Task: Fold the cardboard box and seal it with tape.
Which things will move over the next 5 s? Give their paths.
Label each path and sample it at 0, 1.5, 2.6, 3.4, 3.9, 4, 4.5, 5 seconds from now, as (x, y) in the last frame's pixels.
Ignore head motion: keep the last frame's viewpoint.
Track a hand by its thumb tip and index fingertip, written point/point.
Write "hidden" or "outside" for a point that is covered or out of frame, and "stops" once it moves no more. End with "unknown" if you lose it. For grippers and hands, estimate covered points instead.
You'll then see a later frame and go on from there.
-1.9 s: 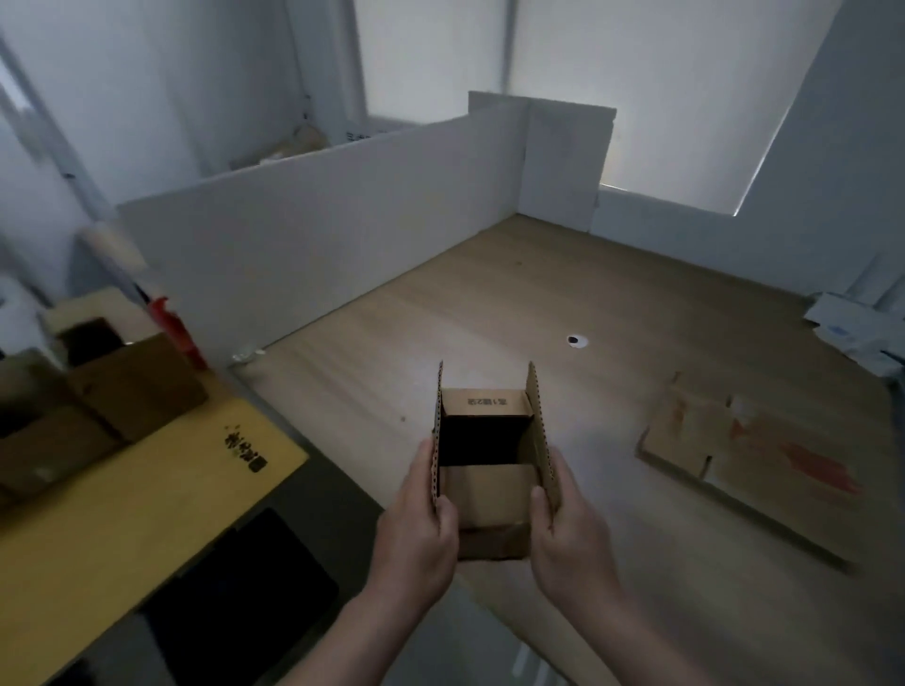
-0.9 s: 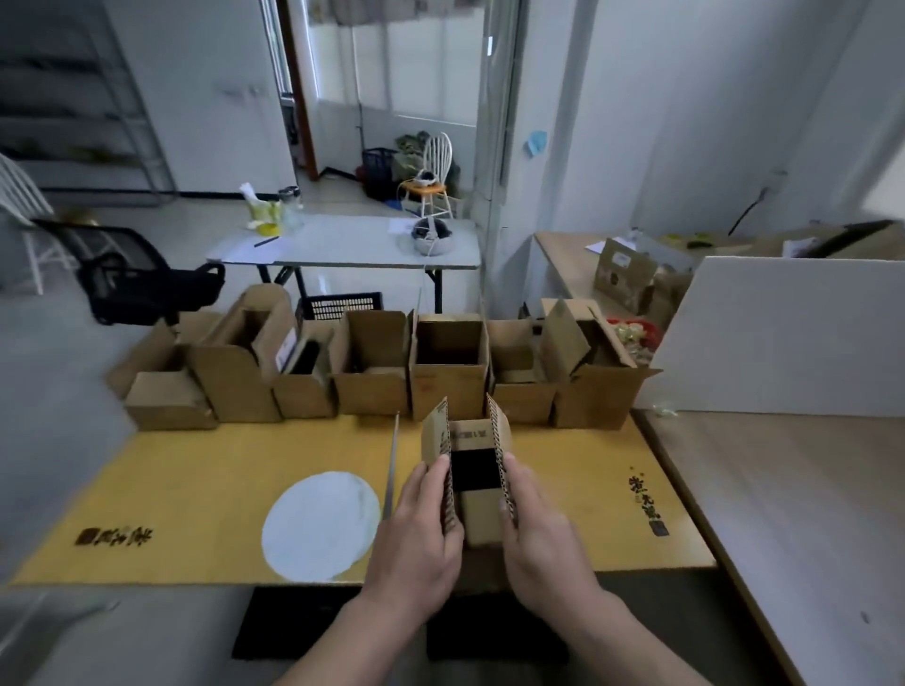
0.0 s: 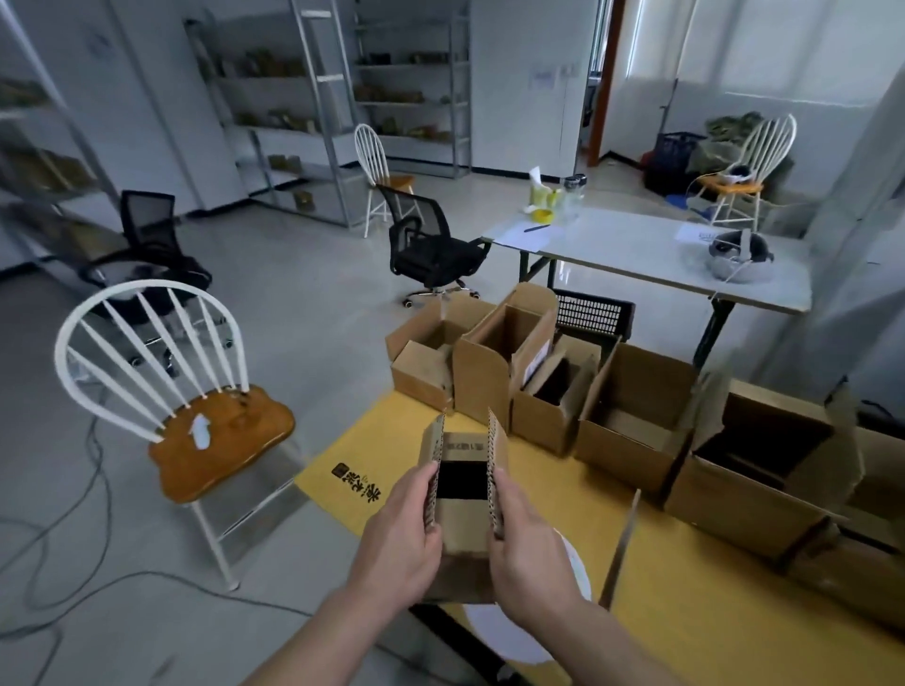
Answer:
small open cardboard box: (464, 506) (377, 360) hidden hidden hidden hidden hidden hidden
left hand: (433, 516)/(434, 452) (379, 402)/(391, 371) outside unknown
right hand: (493, 523)/(494, 460) (398, 427)/(425, 388) unknown

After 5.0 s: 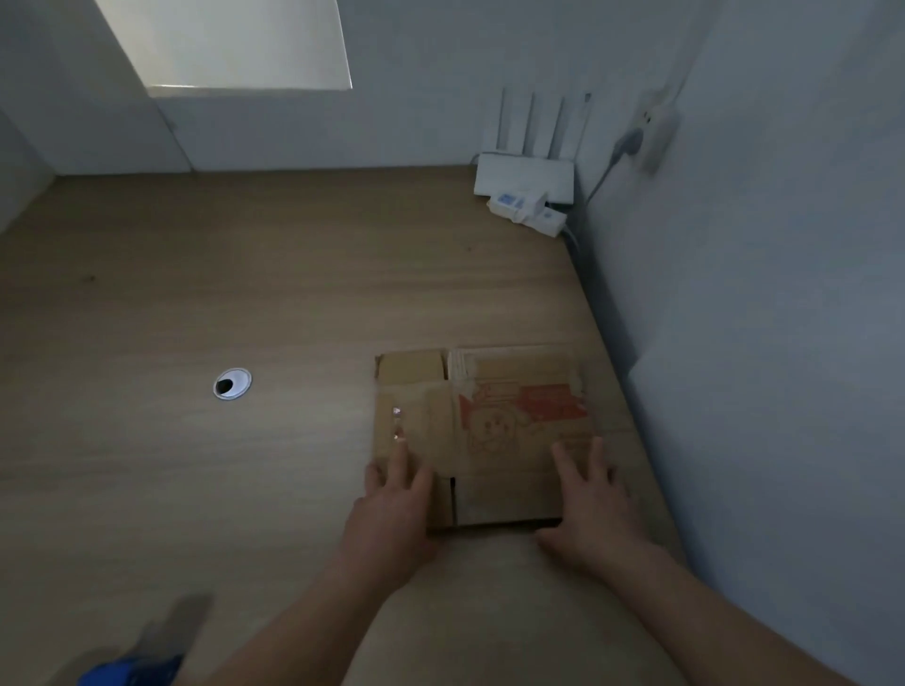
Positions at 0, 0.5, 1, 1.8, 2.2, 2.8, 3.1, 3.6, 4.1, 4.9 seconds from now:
cardboard box with red print: (484, 434) (485, 435) (449, 511) outside outside outside outside outside (358, 659) (342, 675)
left hand: (436, 548)/(429, 467) (434, 525)/(423, 461) (257, 474)/(274, 491) outside outside outside outside outside/(259, 620) (266, 627)/(252, 571) outside
right hand: (535, 527)/(559, 437) (526, 519)/(564, 448) (561, 493)/(553, 470) outside outside outside/(444, 620) outside/(436, 640) (441, 622)/(446, 591) (410, 577)/(416, 558) (365, 643)/(376, 596)

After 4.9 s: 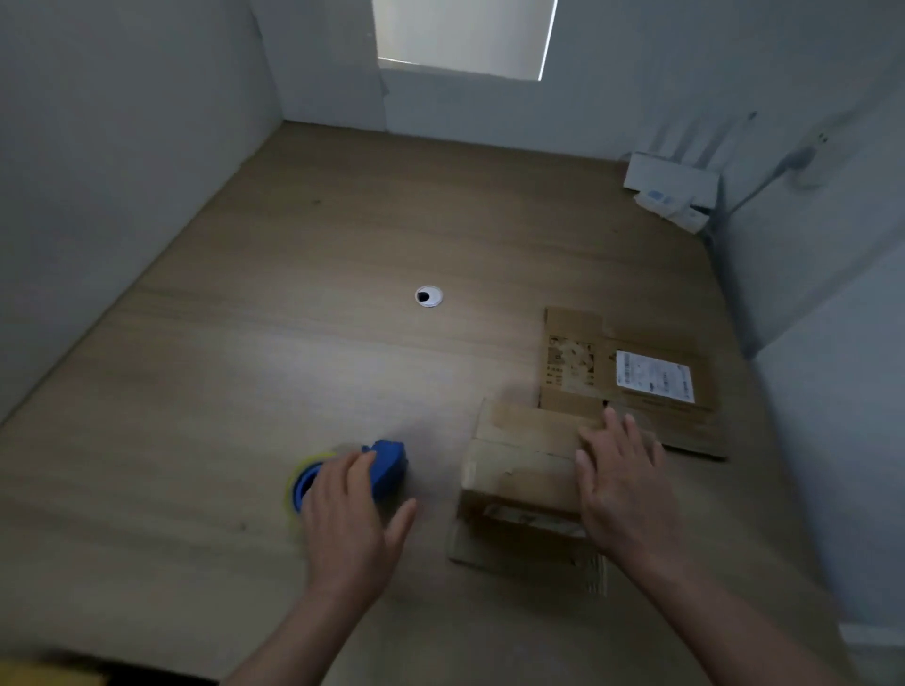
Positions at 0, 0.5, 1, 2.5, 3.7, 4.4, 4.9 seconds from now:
cardboard box with red print: (534, 488) (532, 490) (555, 502) (573, 514) (574, 506) (559, 505) (548, 504)
blue tape dispenser: (356, 471) (349, 477) (483, 409) (568, 441) (555, 430) (570, 440) (538, 432)
left hand: (409, 501)/(370, 461) (355, 501)/(334, 481) (457, 444)/(453, 426) (568, 443)/(537, 426) (588, 416)/(539, 407) (603, 427)/(557, 415) (571, 412)/(526, 419)
right hand: (585, 450)/(578, 434) (558, 486)/(578, 431) (553, 490)/(580, 419) (626, 437)/(615, 462) (660, 454)/(645, 486) (654, 466)/(669, 462) (651, 450)/(619, 460)

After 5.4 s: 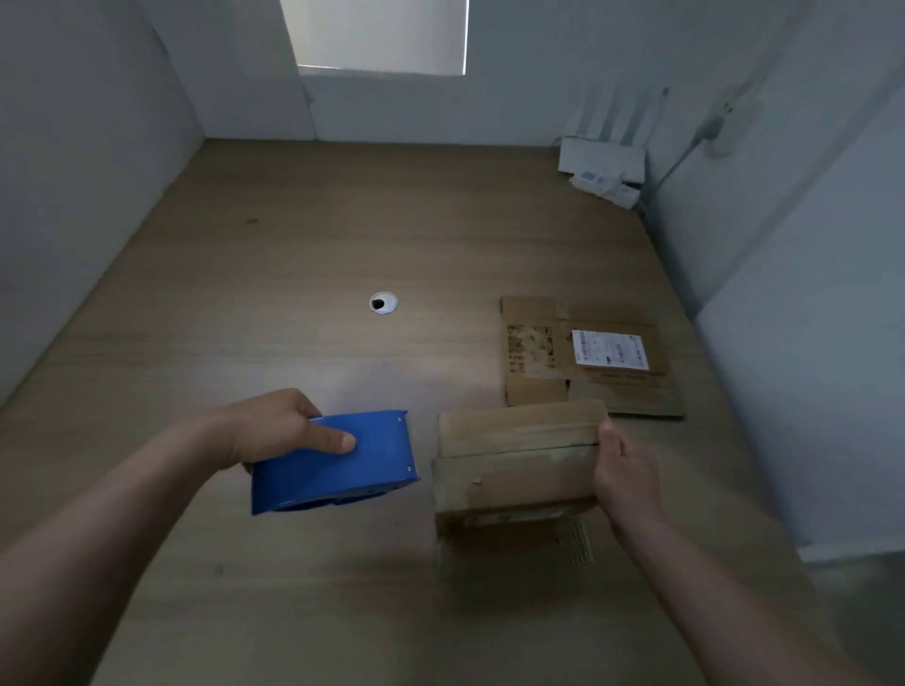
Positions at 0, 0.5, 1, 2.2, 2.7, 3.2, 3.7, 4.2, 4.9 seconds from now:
cardboard box with red print: (516, 481) (516, 480) (518, 479) (488, 560) (474, 559) (504, 539) (504, 539) (504, 539) (494, 544)
blue tape dispenser: (339, 461) (354, 476) (366, 419) (331, 440) (350, 429) (402, 428) (468, 432) (391, 433) (362, 452)
left hand: (360, 448)/(330, 460) (385, 459)/(340, 456) (363, 396)/(329, 429) (307, 421)/(293, 462) (336, 400)/(309, 441) (385, 402)/(356, 433) (458, 405)/(422, 436) (400, 393)/(367, 431) (368, 417)/(337, 451)
right hand: (607, 418)/(582, 442) (606, 419)/(584, 442) (614, 429)/(620, 399) (424, 512)/(431, 441) (418, 467)/(453, 432) (478, 394)/(463, 387) (522, 393)/(522, 410) (541, 395)/(551, 410) (495, 419)/(508, 370)

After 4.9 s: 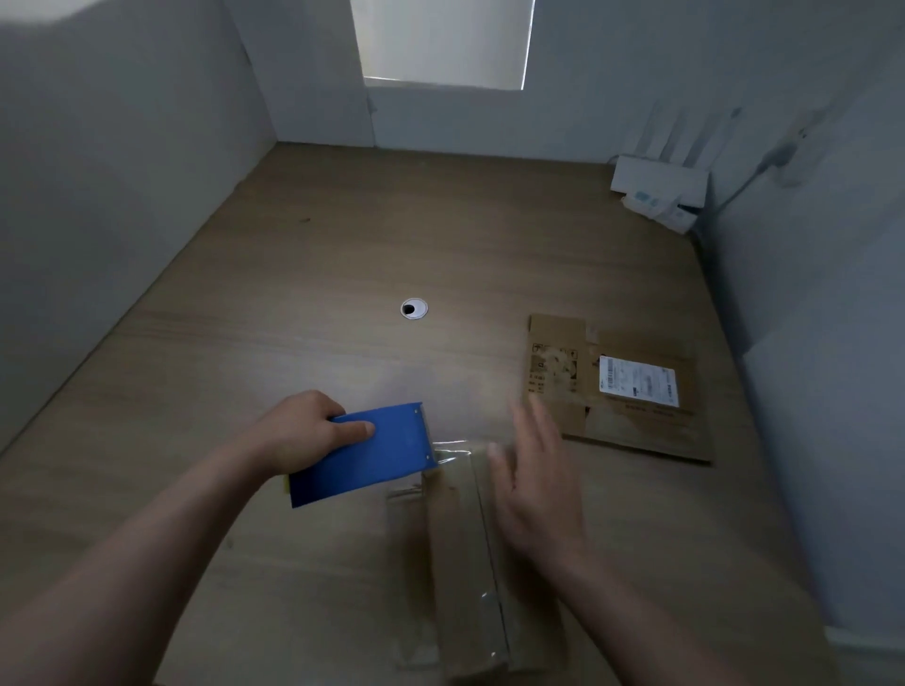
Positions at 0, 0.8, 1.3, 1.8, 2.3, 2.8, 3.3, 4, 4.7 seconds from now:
cardboard box with red print: (474, 566) (454, 583) (462, 589) (456, 598) (453, 588) (456, 593) (452, 580) (438, 567) (473, 547)
blue tape dispenser: (362, 454) (347, 470) (338, 463) (309, 478) (306, 460) (317, 454) (302, 459) (342, 449) (341, 443)
left hand: (372, 421)/(338, 450) (358, 435)/(322, 458) (338, 433)/(305, 458) (299, 450)/(272, 483) (298, 429)/(268, 466) (308, 425)/(279, 461) (293, 426)/(262, 461) (337, 413)/(302, 444) (330, 407)/(298, 443)
right hand: (493, 440)/(515, 393) (433, 482)/(427, 435) (404, 481)/(426, 463) (404, 483)/(409, 473) (396, 427)/(418, 379) (411, 458)/(460, 447) (459, 429)/(511, 464) (467, 463)/(515, 484) (456, 520)/(503, 428)

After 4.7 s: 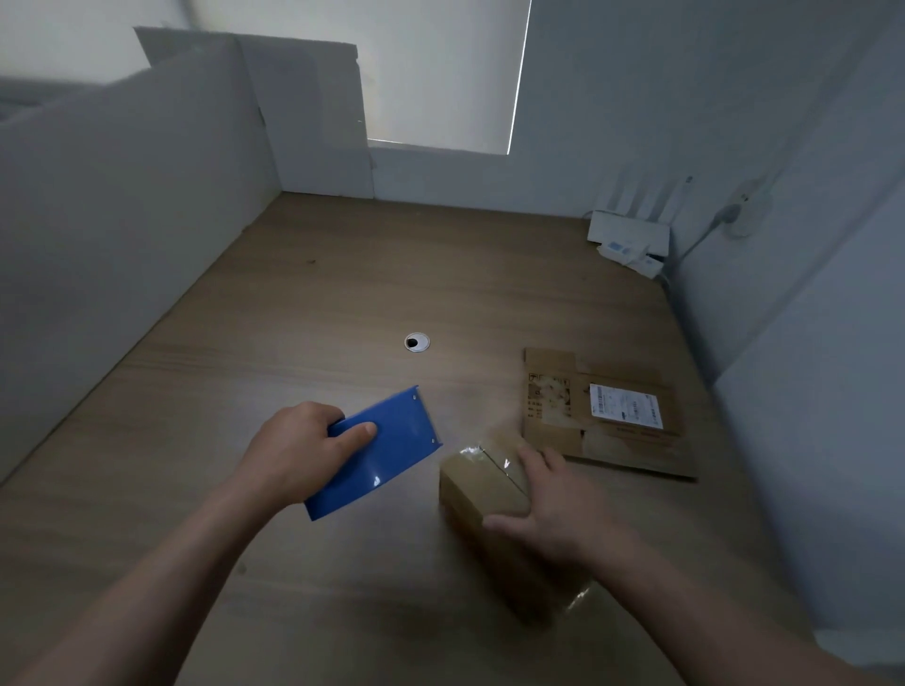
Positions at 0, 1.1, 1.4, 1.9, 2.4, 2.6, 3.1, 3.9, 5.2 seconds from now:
cardboard box with red print: (509, 535) (576, 539) (576, 539) (576, 539) (576, 539) (576, 539) (576, 539) (580, 515) (561, 506)
blue tape dispenser: (378, 450) (434, 463) (452, 452) (469, 459) (428, 470) (437, 467) stops
left hand: (369, 417)/(338, 451) (439, 434)/(398, 458) (450, 425)/(413, 448) (468, 428)/(441, 452) (428, 438)/(406, 469) (435, 435)/(414, 467) (438, 429)/(416, 459) (445, 431)/(422, 460) (442, 433)/(410, 451)
right hand: (482, 522)/(517, 440) (505, 434)/(498, 443) (518, 425)/(512, 436) (533, 438)/(528, 449) (550, 426)/(550, 438) (556, 426)/(556, 438) (567, 419)/(567, 428) (578, 448)/(592, 439) (530, 456)/(534, 424)

